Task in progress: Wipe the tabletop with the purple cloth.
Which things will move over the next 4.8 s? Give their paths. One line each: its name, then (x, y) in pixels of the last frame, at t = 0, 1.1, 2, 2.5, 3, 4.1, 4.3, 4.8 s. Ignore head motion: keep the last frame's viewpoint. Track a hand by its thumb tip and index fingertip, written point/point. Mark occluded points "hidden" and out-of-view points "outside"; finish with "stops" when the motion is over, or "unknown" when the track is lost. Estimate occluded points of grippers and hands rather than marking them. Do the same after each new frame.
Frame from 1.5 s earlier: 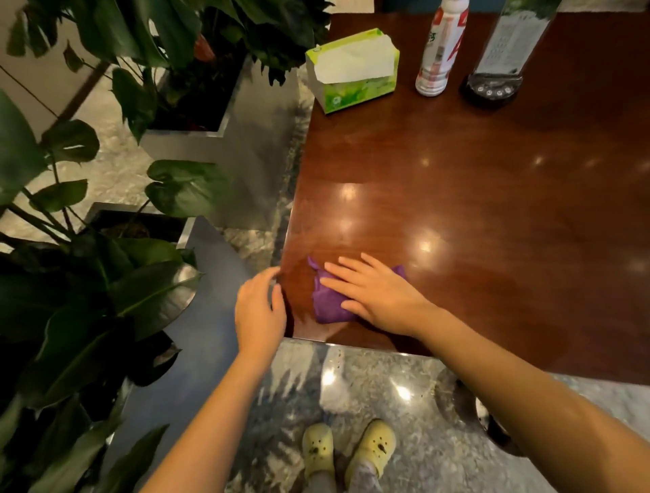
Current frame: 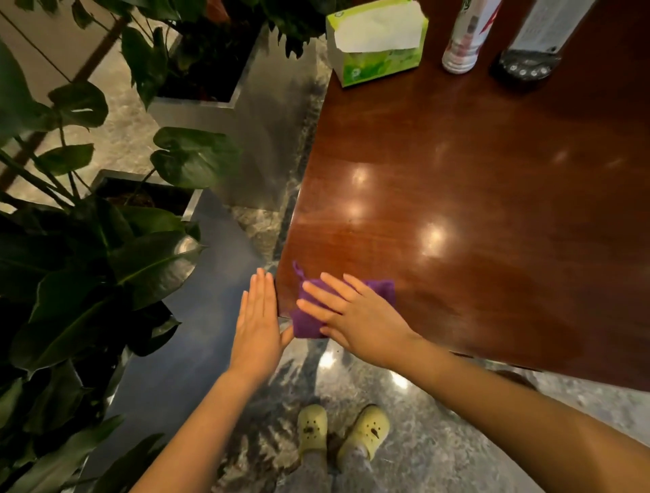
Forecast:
purple cloth: (340, 308) (515, 269) (513, 329) (601, 334) outside outside outside outside
left hand: (299, 323)/(268, 275) (396, 292)/(374, 249) (490, 299)/(496, 256) (543, 299)/(548, 286) outside outside outside outside
right hand: (324, 329)/(303, 300) (484, 263)/(496, 236) (518, 363)/(535, 381) (625, 358)/(643, 360) outside outside outside outside

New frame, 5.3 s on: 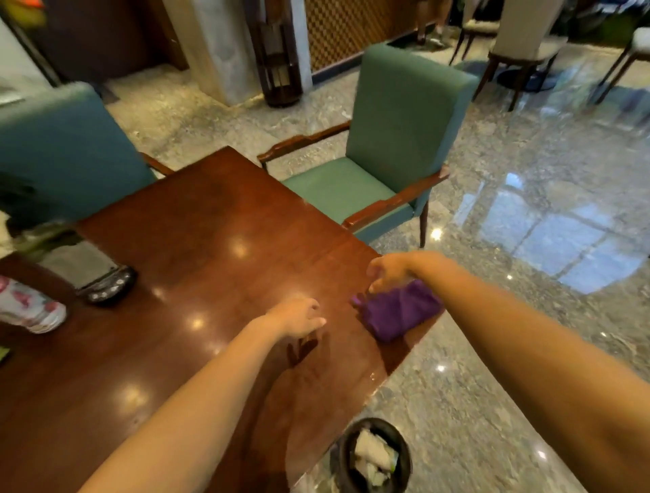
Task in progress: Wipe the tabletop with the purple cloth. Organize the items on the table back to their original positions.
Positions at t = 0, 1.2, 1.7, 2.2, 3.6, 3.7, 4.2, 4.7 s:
green tissue pack: (3, 354) (3, 354) outside outside outside outside outside outside
white bottle with red cap: (26, 306) (26, 306) (21, 300) (19, 303) (84, 359) stops
left hand: (326, 319)/(316, 306) outside outside outside outside outside (24, 431)/outside (20, 432)/outside
right hand: (370, 292)/(369, 273) outside outside outside (23, 361)/(18, 337) (16, 369)/(14, 338) (24, 249)/(8, 219) (48, 233)/(51, 230)

